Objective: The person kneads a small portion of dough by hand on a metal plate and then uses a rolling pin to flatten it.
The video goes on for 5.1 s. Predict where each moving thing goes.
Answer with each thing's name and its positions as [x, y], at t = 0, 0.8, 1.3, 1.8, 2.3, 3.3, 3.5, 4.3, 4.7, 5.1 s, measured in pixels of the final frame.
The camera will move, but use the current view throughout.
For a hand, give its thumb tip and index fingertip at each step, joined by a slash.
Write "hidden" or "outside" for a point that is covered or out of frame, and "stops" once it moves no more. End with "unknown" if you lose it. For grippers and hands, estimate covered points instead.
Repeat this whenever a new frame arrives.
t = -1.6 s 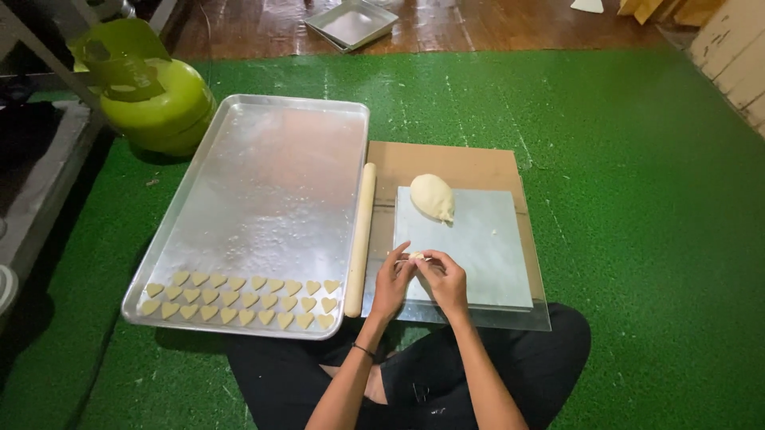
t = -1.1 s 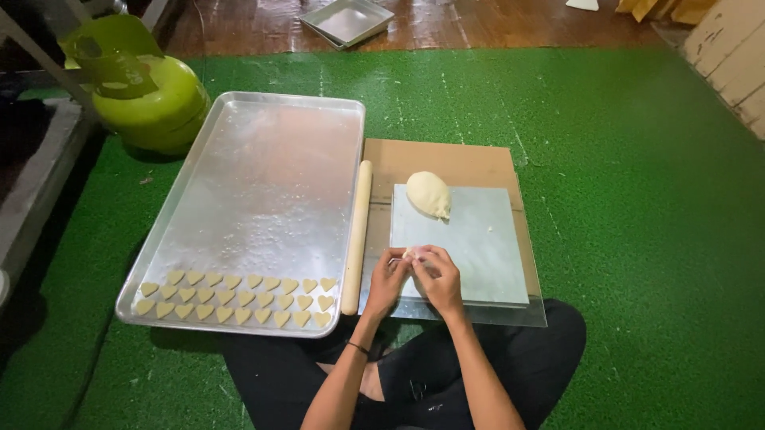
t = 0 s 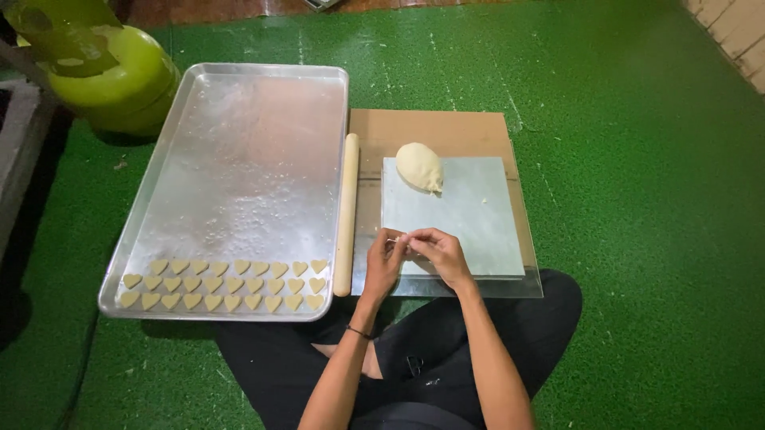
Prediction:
small piece of dough: [403, 240] [399, 236] [385, 234] [387, 234] [386, 231] [392, 232] [402, 235] [414, 232] [405, 239] [411, 239]
left hand: [408, 239]/[408, 239] [399, 237]/[406, 235] [391, 235]/[395, 225] [393, 235]/[394, 223] [391, 232]/[396, 221] [394, 234]/[393, 220] [398, 238]/[400, 227] [406, 243]/[412, 229] [405, 239]/[406, 235] [408, 241]/[408, 233]
right hand: [412, 241]/[411, 235] [411, 241]/[409, 234] [434, 191]/[438, 185] [434, 196]/[437, 189] [438, 197]/[439, 199] [412, 237]/[410, 229] [406, 236]/[404, 233] [420, 235]/[421, 229] [407, 247]/[407, 239] [420, 240]/[419, 231]

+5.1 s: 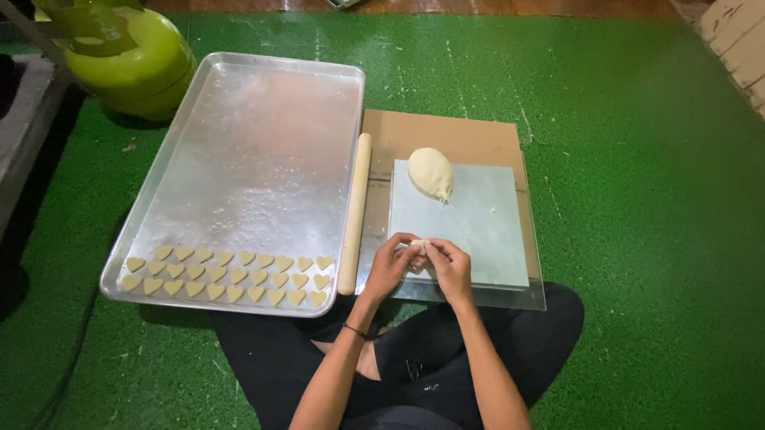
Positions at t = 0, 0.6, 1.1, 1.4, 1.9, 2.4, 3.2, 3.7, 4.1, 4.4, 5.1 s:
right hand: [428, 247]/[428, 238] [418, 254]/[419, 250] [428, 249]/[433, 234] [426, 249]/[427, 239] [417, 254]/[420, 243] [421, 251]/[425, 244] [428, 252]/[431, 246] [426, 256]/[427, 252] [425, 252]/[433, 246] [429, 250]/[432, 246] [424, 255]/[426, 251]

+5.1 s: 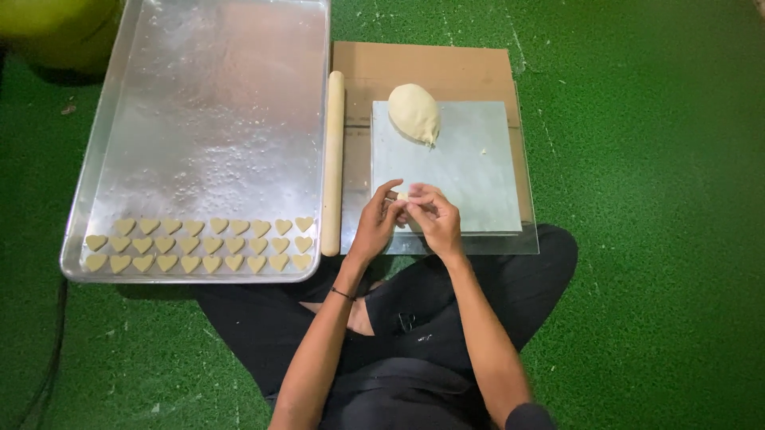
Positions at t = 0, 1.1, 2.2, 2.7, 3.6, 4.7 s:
left hand: [400, 202]/[402, 183] [394, 199]/[404, 182] [400, 204]/[402, 185] [403, 204]/[404, 194] stops

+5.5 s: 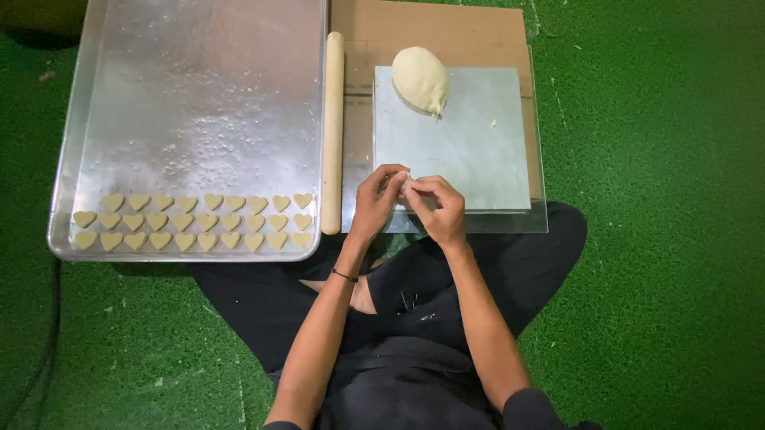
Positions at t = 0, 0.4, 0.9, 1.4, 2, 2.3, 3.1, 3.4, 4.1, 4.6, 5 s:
left hand: [404, 177]/[408, 170] [400, 176]/[409, 171] [407, 180]/[411, 177] [398, 171]/[416, 166] [397, 250]/[404, 205] [366, 289]/[384, 223] [322, 266]/[384, 218] [327, 257]/[357, 244] [336, 264]/[381, 217] [318, 268]/[361, 199] [344, 275]/[375, 214]
right hand: [407, 188]/[410, 183] [412, 186]/[418, 171] [411, 188]/[416, 176] [400, 198]/[402, 201] [392, 309]/[374, 235] [397, 309]/[381, 235] [360, 373]/[327, 302] [352, 347]/[339, 260] [356, 328]/[331, 247] [347, 374]/[316, 299] [353, 345]/[321, 263]

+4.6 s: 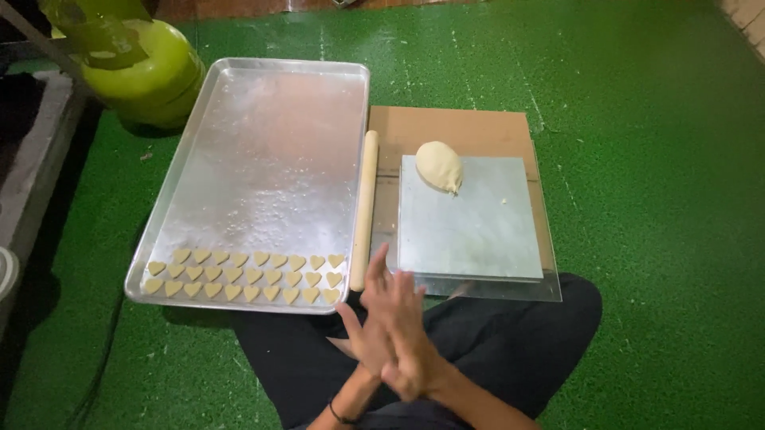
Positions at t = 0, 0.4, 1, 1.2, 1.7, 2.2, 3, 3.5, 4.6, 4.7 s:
small piece of dough: hidden hidden hidden hidden [411, 338] [434, 299] [460, 255] hidden [454, 253] [457, 254]
left hand: [348, 307]/[389, 252] [370, 317]/[400, 266] [362, 299]/[396, 263] [355, 290]/[404, 260] [414, 298]/[425, 273] [402, 287]/[412, 276] [434, 246]/[436, 226] [430, 244]/[432, 229] stops
right hand: [368, 407]/[346, 332] [376, 376]/[353, 300] [378, 353]/[371, 281] [370, 375]/[364, 292] [387, 334]/[375, 297] [411, 307]/[415, 305] [461, 256]/[471, 239] [438, 275]/[452, 246] stops

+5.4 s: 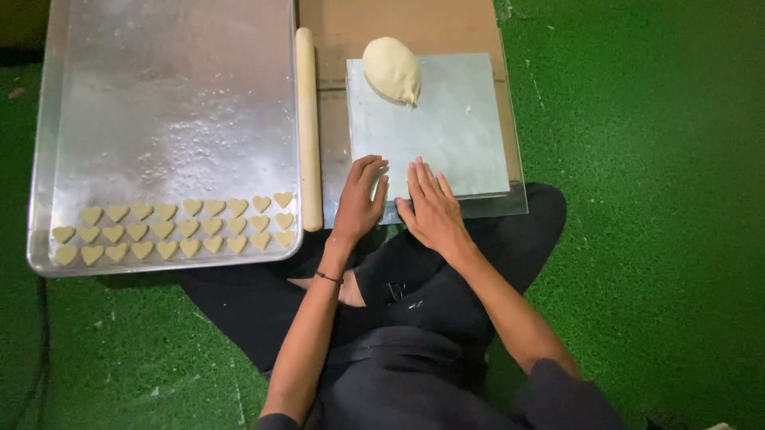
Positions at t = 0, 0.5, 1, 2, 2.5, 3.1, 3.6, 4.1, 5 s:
wooden rolling pin: [308, 128] [308, 128] [311, 130] [446, 172] [439, 168] [449, 176] [445, 174] [442, 164] [439, 174]
left hand: [387, 178]/[387, 162] [384, 178]/[387, 162] [321, 204]/[299, 187] [391, 170]/[383, 158] [377, 163]/[371, 129] [380, 173]/[374, 139] [379, 152]/[360, 117] [374, 132]/[348, 101] [380, 161]/[348, 131]
right hand: [398, 199]/[412, 165] [394, 200]/[410, 164] [467, 179]/[471, 162] [520, 134]/[527, 160] [499, 125]/[504, 118] [497, 147]/[505, 124] [488, 135]/[502, 111] [485, 117]/[501, 92] [475, 140]/[492, 115]

